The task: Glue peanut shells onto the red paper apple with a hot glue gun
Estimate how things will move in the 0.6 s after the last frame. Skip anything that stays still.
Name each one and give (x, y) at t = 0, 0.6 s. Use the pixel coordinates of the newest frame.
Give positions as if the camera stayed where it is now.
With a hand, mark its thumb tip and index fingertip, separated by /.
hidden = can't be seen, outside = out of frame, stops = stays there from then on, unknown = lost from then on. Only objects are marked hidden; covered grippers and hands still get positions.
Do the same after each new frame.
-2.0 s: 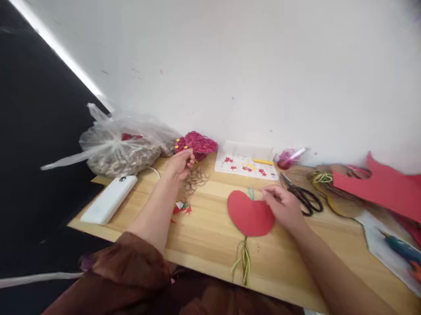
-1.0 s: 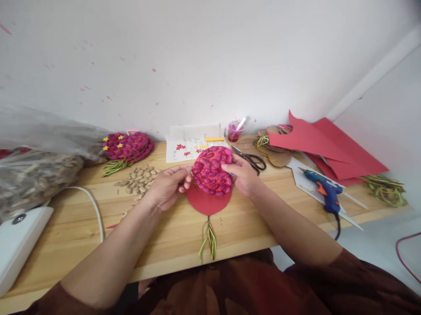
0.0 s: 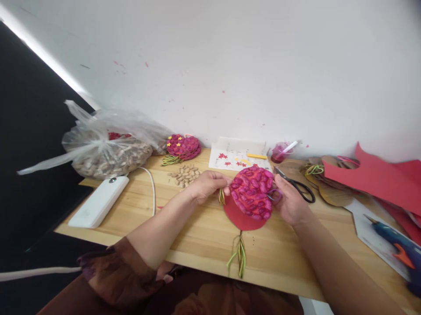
pink shell-covered ornament: (253, 192) (182, 137)
left hand: (235, 184)/(232, 187) (176, 143)/(172, 148)

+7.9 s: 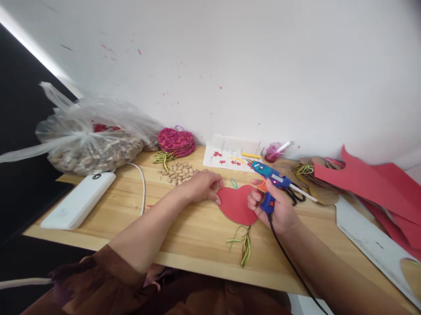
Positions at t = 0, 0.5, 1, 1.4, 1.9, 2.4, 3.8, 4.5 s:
blue hot glue gun: (272, 179) (273, 178) (275, 180) (275, 179) (272, 179) (272, 178) (272, 178) (281, 178)
right hand: (266, 180)/(255, 184) (270, 181)/(258, 187) (270, 184)/(260, 189) (270, 184)/(261, 189) (269, 184)/(260, 190) (270, 185)/(259, 190) (269, 185)/(260, 190) (275, 182)/(265, 187)

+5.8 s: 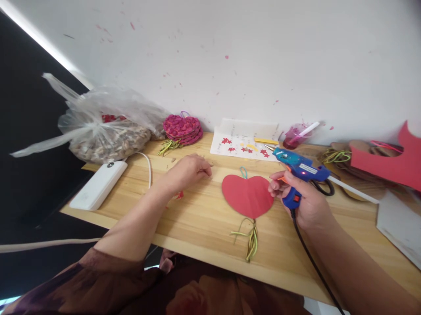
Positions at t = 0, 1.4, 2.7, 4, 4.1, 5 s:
blue hot glue gun: (299, 168) (309, 173) (314, 176) outside outside (410, 266)
left hand: (206, 173)/(209, 177) (208, 171)/(211, 171) (212, 173)/(216, 177) (232, 188)/(227, 184) (232, 188)/(227, 185) (235, 193)/(229, 189)
right hand: (284, 173)/(275, 178) (286, 173)/(275, 180) (281, 174)/(270, 183) outside unknown

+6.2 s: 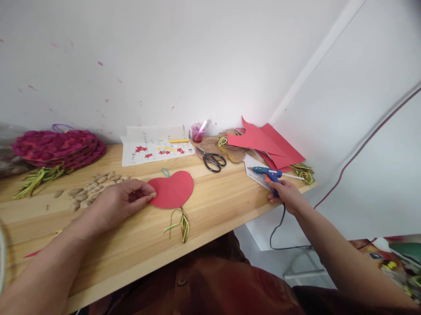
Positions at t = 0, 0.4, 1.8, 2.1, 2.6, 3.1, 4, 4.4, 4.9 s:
black scissors: (211, 159) (211, 159) (166, 161) (167, 164) (171, 166) (167, 169) (158, 182) stops
small peanut shell: (154, 194) (154, 195) (145, 186) (147, 181) (150, 177) (141, 173) (129, 170) stops
left hand: (155, 197)/(152, 196) (155, 198)/(153, 196) (142, 184)/(150, 172) (142, 178)/(150, 175) (150, 179)/(145, 178) (138, 175)/(135, 175) (130, 172)/(126, 172) stops

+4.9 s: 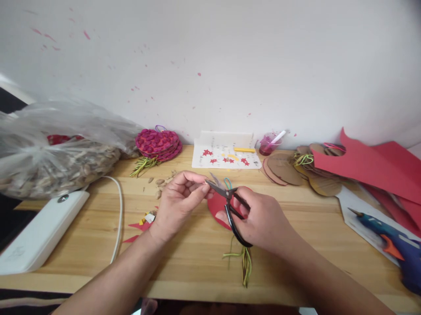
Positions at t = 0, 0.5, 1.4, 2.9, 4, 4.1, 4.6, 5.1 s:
black scissors: (230, 201) (230, 202) (230, 202) (232, 203) (216, 235) stops
small peanut shell: (209, 182) (208, 182) (208, 182) (209, 188) (181, 224) (181, 224) (176, 228) (175, 228)
left hand: (209, 187)/(203, 183) (208, 187)/(203, 183) (209, 185)/(202, 181) (209, 186)/(205, 176) (176, 232)/(175, 212) (175, 232)/(174, 212) (173, 235)/(172, 214) (172, 234)/(171, 213)
right hand: (218, 215)/(240, 210) (222, 215)/(241, 212) (223, 215)/(244, 214) (223, 208)/(245, 212) (208, 250)/(231, 242) (207, 250)/(231, 243) (205, 250)/(232, 246) (205, 246)/(233, 246)

